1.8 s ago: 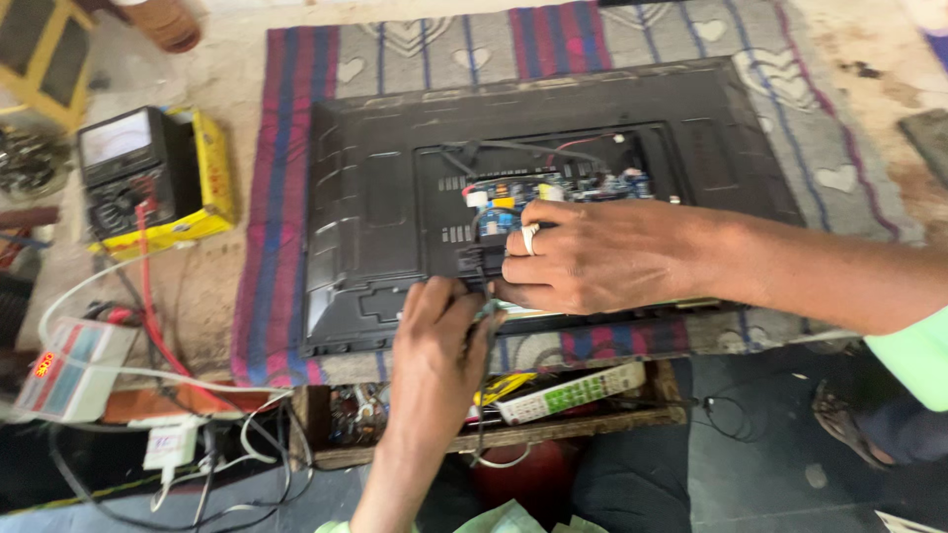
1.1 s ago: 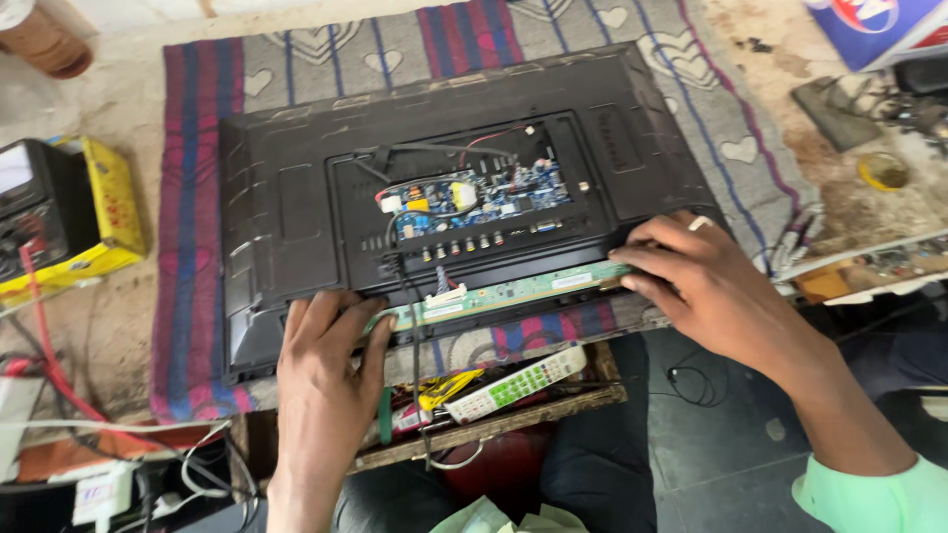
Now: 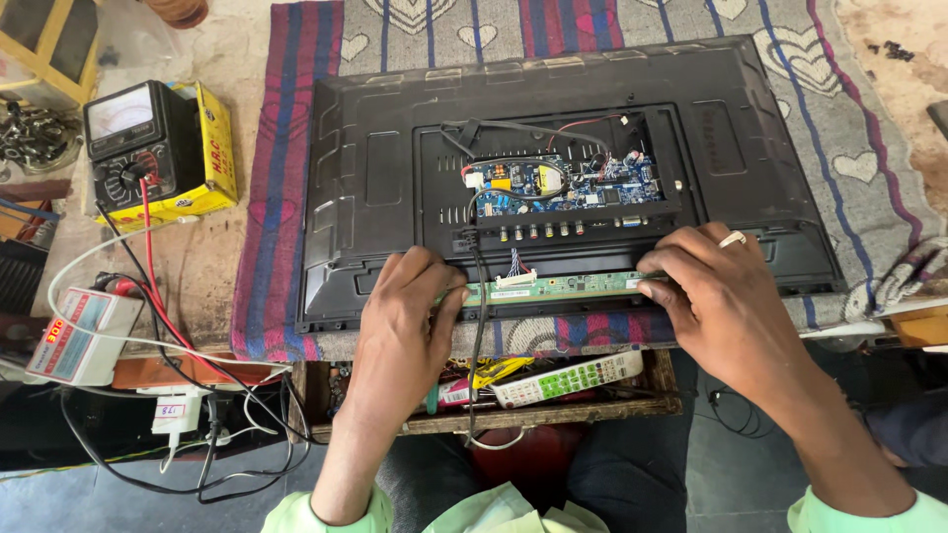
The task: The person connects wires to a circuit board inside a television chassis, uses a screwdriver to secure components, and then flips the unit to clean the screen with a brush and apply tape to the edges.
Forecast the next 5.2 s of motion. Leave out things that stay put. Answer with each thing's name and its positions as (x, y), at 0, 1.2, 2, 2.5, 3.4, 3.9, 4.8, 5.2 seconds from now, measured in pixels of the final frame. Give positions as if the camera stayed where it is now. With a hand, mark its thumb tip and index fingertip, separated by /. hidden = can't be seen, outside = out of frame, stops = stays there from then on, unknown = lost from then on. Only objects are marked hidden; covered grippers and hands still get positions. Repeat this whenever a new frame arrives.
long green circuit board strip: (551, 287) (544, 291) (541, 297) (542, 299) (561, 299) stops
left hand: (458, 293)/(461, 282) (417, 306)/(420, 288) (416, 303)/(412, 296) (416, 303)/(413, 296) (423, 312)/(412, 303) (423, 312)/(409, 309) stops
right hand: (645, 287)/(647, 273) (664, 295)/(657, 270) (662, 299)/(660, 279) (656, 296)/(661, 280) (468, 328)/(452, 301) (458, 314)/(451, 305) (467, 316)/(459, 313) (469, 319)/(459, 315)

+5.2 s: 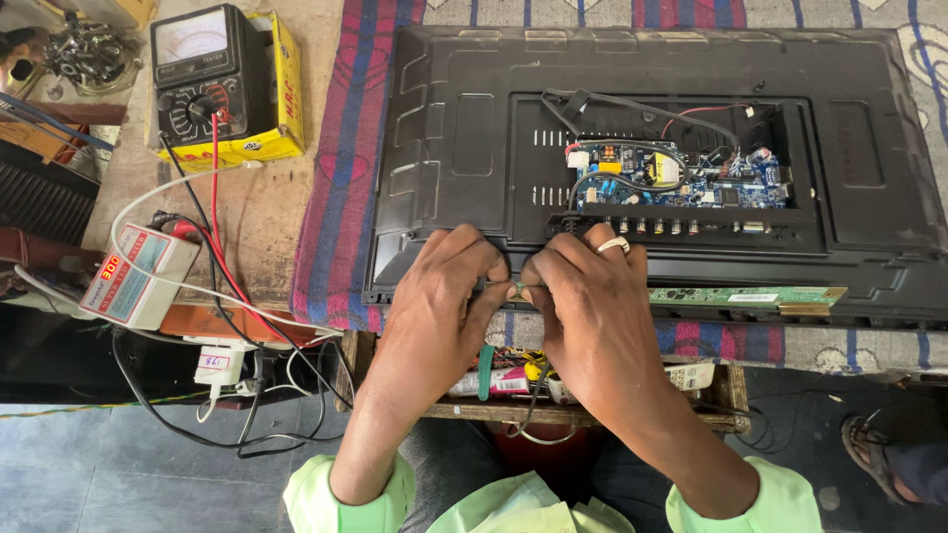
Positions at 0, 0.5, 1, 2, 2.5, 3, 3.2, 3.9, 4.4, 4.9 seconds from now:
long green circuit board strip: (670, 293) (669, 292) (668, 295) (673, 290) (623, 285) (595, 280) (595, 282) (594, 282) (594, 286) (615, 289)
left hand: (505, 287)/(493, 278) (500, 287)/(498, 268) (500, 288)/(501, 280) (525, 288)/(527, 259) (537, 278)/(536, 244) (776, 308)/(802, 296) (784, 305)/(803, 298) (764, 310)/(802, 297) (811, 314)/(824, 299) (567, 370)/(526, 348)
right hand: (544, 294)/(539, 288) (542, 294)/(537, 279) (549, 300)/(531, 281) (551, 311)/(553, 274) (844, 319)/(827, 284) (827, 312)/(827, 289) (829, 325)/(831, 294) (828, 319)/(828, 299) (833, 328)/(833, 301) (814, 304)/(823, 284)

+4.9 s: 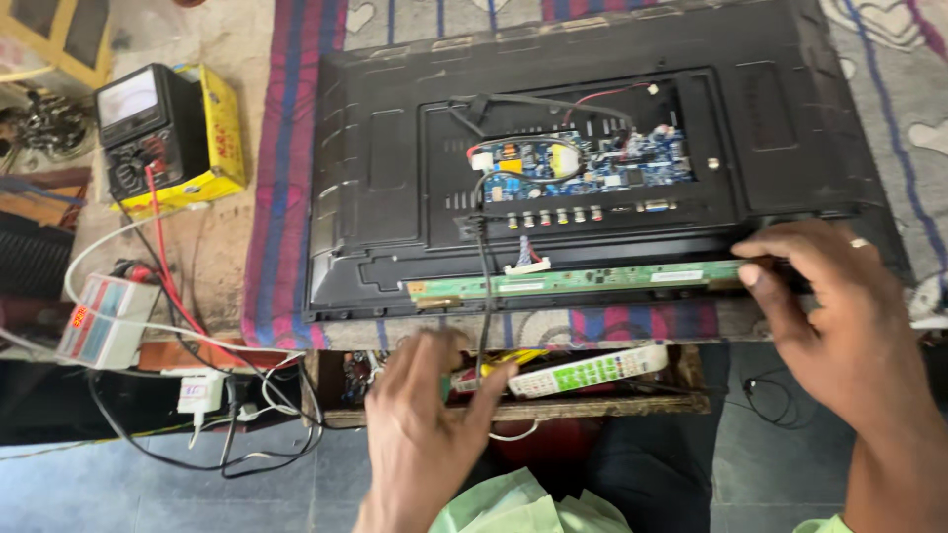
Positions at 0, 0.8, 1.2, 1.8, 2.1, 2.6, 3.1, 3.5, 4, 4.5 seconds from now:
long green circuit board strip: (581, 280) (560, 293) stops
wooden tool drawer: (507, 385) (501, 408) (504, 387) (523, 391) (485, 430) stops
white remote with green buttons: (588, 370) (588, 370) (588, 370) (588, 370) (543, 405) (506, 370) (495, 416) stops
large yellow and black screwdriver: hidden hidden hidden (604, 363) (604, 363) (590, 372) (577, 380) (588, 395) (612, 431) (181, 301)
left hand: (506, 364)/(464, 349) (401, 425)/(397, 394) (406, 421)/(405, 407) (433, 475)/(448, 423) (427, 465)/(447, 431) (447, 449)/(454, 423) (446, 431)/(444, 409) (430, 408)/(430, 395) (324, 385)/(330, 358) (336, 353)/(329, 334)
right hand: (744, 268)/(749, 247) (583, 469)/(572, 438) (566, 435)/(560, 407) (610, 484)/(595, 455) (604, 432)/(588, 391) (557, 399)/(557, 377) (598, 396)/(586, 362) (589, 418)/(593, 365) (522, 328)/(515, 268) (197, 315)/(185, 251)

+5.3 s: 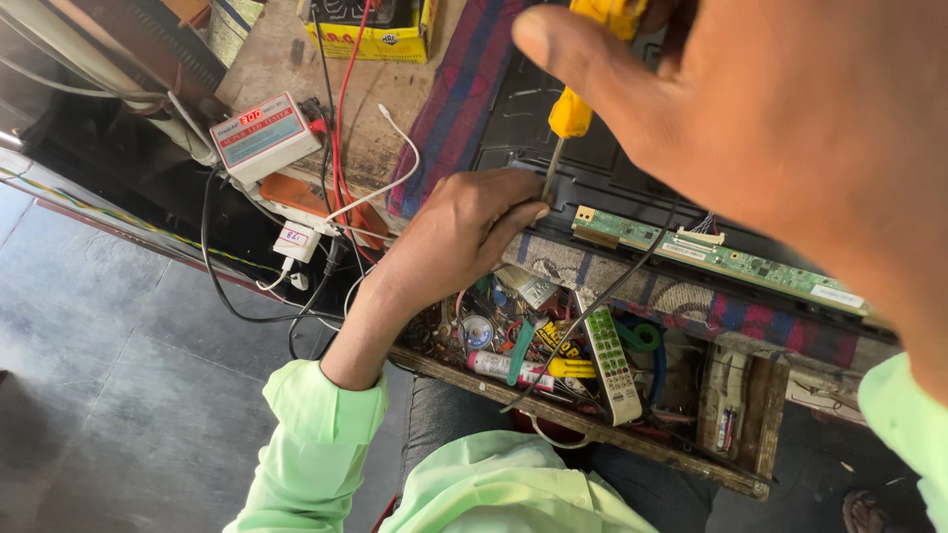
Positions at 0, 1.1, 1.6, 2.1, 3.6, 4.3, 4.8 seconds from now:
large yellow and black screwdriver: (575, 101) (578, 107) (603, 86) (891, 112) (818, 133) (822, 127) (835, 136)
left hand: (546, 213)/(537, 200) (572, 201)/(538, 188) (537, 221)/(529, 209) (541, 205)/(530, 198) (715, 223)/(723, 208) (704, 230)/(686, 219) (667, 264)/(677, 233)
right hand: (571, 78)/(623, 15) (569, 74)/(601, 83) (674, 54)/(686, 47) outside/(885, 6) (839, 128)/(826, 74) (751, 194)/(782, 127) (762, 199)/(803, 122)

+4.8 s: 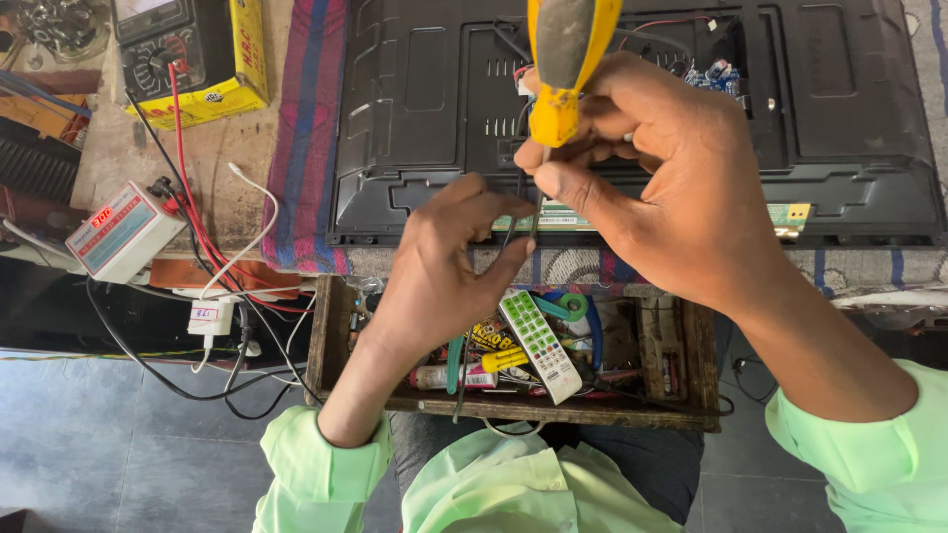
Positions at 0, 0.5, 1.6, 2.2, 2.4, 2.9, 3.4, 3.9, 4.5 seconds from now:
large yellow and black screwdriver: (560, 92) (629, 89) outside outside (935, 93) (938, 104) (922, 102) (938, 115) outside
left hand: (528, 246)/(523, 214) (533, 238)/(521, 240) (544, 250)/(545, 258) (755, 228)/(775, 194) (770, 213)/(782, 196) (786, 233)/(747, 203) (776, 230)/(742, 206) (739, 233)/(741, 196) (736, 251)/(739, 235)
right hand: (537, 169)/(536, 86) (581, 148)/(600, 50) (853, 137)/(934, 63) (852, 144)/(946, 30) (829, 155)/(908, 55) (826, 163)/(935, 27) (806, 155)/(903, 53) (821, 164)/(946, 59) outside

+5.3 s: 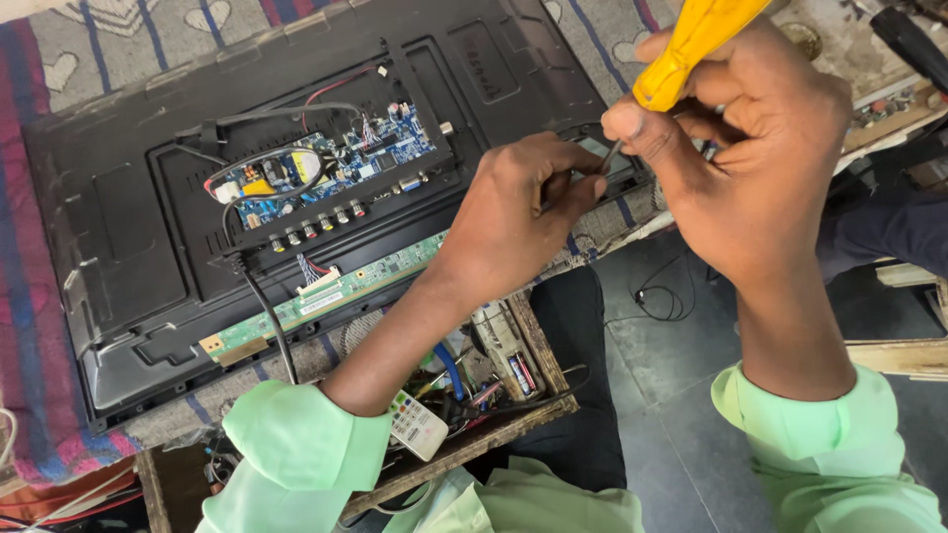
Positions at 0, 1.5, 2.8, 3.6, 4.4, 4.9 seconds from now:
large yellow and black screwdriver: (670, 71) (664, 82) outside outside outside outside
left hand: (600, 184)/(601, 167) (618, 183)/(589, 159) (554, 208)/(565, 194) (563, 196)/(562, 180) (754, 1)/outside outside
right hand: (614, 112)/(657, 60) (603, 130)/(641, 50) outside (936, 104)/outside (947, 158)/outside outside

